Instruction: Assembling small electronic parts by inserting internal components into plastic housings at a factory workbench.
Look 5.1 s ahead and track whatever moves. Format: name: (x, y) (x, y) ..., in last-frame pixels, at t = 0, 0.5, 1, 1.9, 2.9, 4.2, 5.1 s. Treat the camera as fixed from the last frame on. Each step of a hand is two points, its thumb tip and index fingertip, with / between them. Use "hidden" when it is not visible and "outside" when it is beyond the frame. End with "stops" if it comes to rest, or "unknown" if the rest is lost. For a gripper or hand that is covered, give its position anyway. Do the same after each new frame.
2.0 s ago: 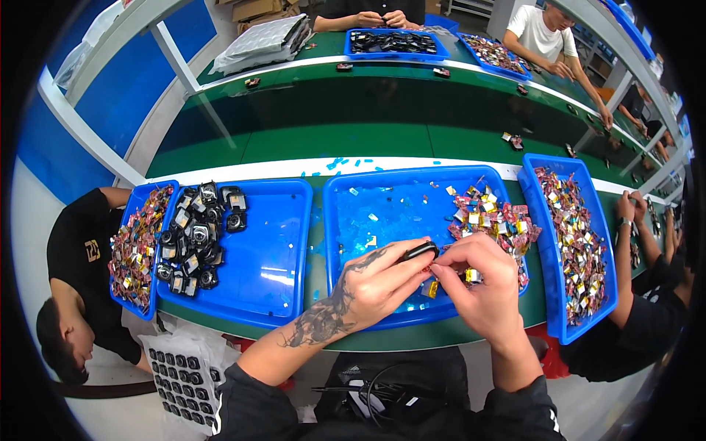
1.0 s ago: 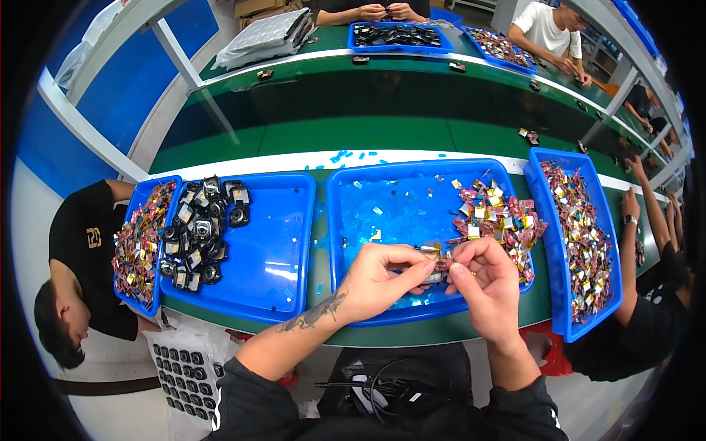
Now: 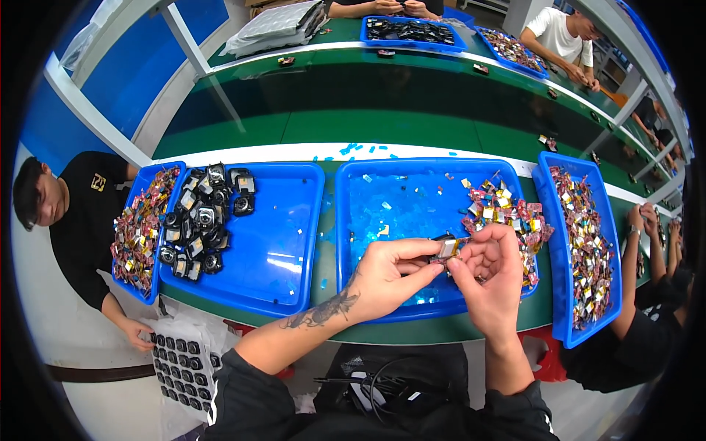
black housing with circuit board and battery: (445, 249) (427, 238) (414, 119) (501, 120) stops
black plastic housing: hidden hidden hidden (245, 179) (420, 198) (422, 231) (407, 219)
red circuit board with battery: hidden hidden hidden hidden (490, 191) (457, 254) (442, 234)
left hand: (437, 270)/(446, 246) (431, 260)/(427, 205) unknown
right hand: (450, 260)/(475, 240) (436, 252)/(454, 224) (426, 124)/(439, 107) (258, 184)/(258, 178) (490, 191)/(498, 189) (458, 254)/(464, 240) (444, 242)/(442, 226)

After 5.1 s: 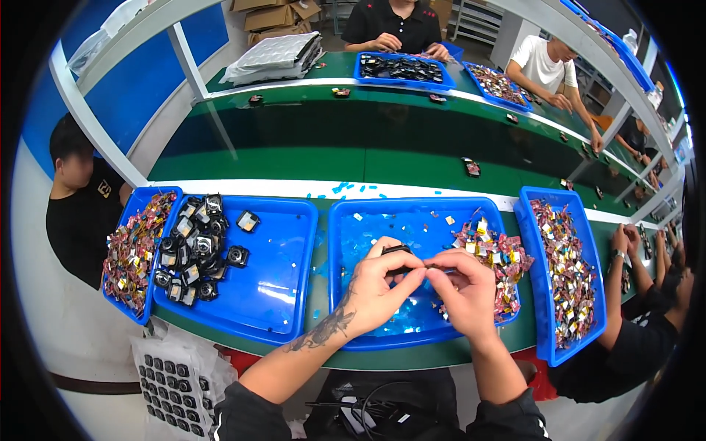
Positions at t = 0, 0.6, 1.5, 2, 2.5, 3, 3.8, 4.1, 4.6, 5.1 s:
black plastic housing: (396, 256) (401, 256) (399, 260) (429, 252) (434, 253) (440, 257) (439, 282) (446, 288) (440, 285) (444, 272)
red circuit board with battery: (428, 269) (420, 287) (406, 286) (428, 286) (433, 286) (440, 286) (452, 305) (457, 307) (448, 297) (448, 293)
left hand: (420, 275)/(423, 266) (421, 272)/(413, 230) (413, 261)/(422, 240) (417, 266)/(428, 244) (419, 271)/(430, 248) (417, 268)/(426, 239) (424, 298)/(439, 284) (432, 307)/(439, 297) (425, 301)/(435, 292) (431, 300)/(444, 275)
right hand: (429, 276)/(427, 262) (431, 277)/(427, 262) (430, 262)/(434, 256) (428, 267)/(431, 259) (427, 265)/(440, 266) (429, 279)/(449, 273) (447, 301)/(451, 295) (453, 300)/(463, 288) (446, 295)/(469, 272) (442, 293)/(467, 273)

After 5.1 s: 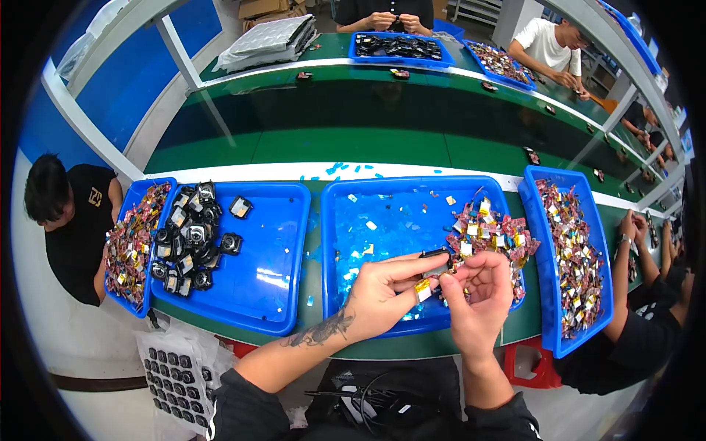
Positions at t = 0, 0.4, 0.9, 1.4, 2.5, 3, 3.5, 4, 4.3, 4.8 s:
black plastic housing: (434, 257) (374, 258) (398, 135) (428, 141) stops
red circuit board with battery: (437, 282) (373, 273) (391, 138) (425, 139) stops
black plastic housing: (240, 207) (240, 207) (234, 208) (277, 191) (414, 242) (408, 241) (407, 240) (407, 241) (409, 242) (402, 240)
red circuit board with battery: hidden hidden hidden hidden (449, 276) (441, 268) (441, 263) (440, 265) (440, 265) (428, 262)
left hand: (429, 284)/(443, 257) (414, 272)/(409, 224) (236, 214)/(237, 200) (292, 197)/(276, 190) (438, 275)/(438, 266) (429, 266)/(430, 258) (430, 266)/(430, 256) (429, 268)/(428, 257) (429, 271)/(431, 260) (423, 259)/(429, 259)
right hand: (441, 277)/(467, 256) (422, 268)/(438, 236) (405, 145)/(418, 130) (472, 167)/(468, 166) (446, 256)/(450, 249) (446, 258)/(451, 256) (443, 252)/(450, 249) (443, 255)/(448, 249) (443, 259)/(448, 254) (440, 255)/(433, 235)

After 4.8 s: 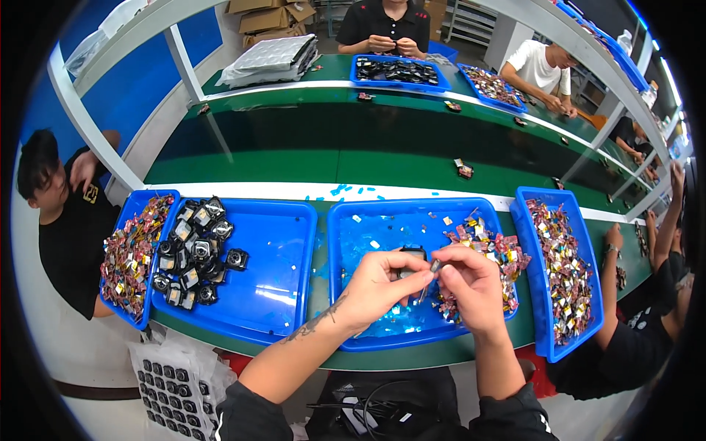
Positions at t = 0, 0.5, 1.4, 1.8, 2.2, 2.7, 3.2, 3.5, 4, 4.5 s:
black plastic housing: (411, 258) (426, 252) (433, 254) (432, 256) (435, 263) (428, 244) (434, 273) (431, 275) (420, 300) (437, 270)
red circuit board with battery: (431, 278) (427, 288) (436, 286) (436, 286) (436, 290) (442, 279) (447, 298) (445, 297) (442, 297) (443, 282)
left hand: (428, 275)/(433, 276) (417, 268)/(422, 231) (425, 277)/(438, 242) (425, 278)/(437, 245) (422, 280)/(435, 251) (417, 269)/(439, 252) (427, 295)/(449, 271) (422, 294)/(445, 270) (439, 307)/(448, 296) (435, 295)/(448, 270)
right hand: (442, 271)/(436, 254) (433, 275)/(433, 264) (436, 270)/(438, 264) (435, 271)/(437, 264) (436, 268)/(461, 266) (427, 288)/(437, 277) (455, 319)/(467, 289) (451, 297)/(451, 285) (459, 296)/(464, 286) (448, 287)/(470, 269)

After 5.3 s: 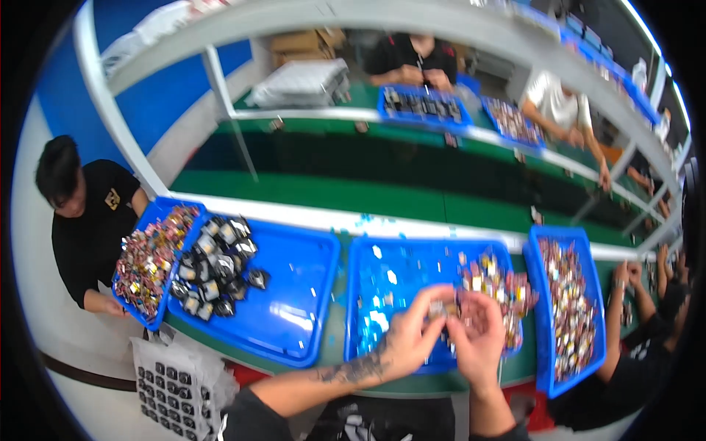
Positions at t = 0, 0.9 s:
black plastic housing: (443, 308) outside
red circuit board with battery: (450, 311) outside
right hand: (448, 321)/(467, 293) outside

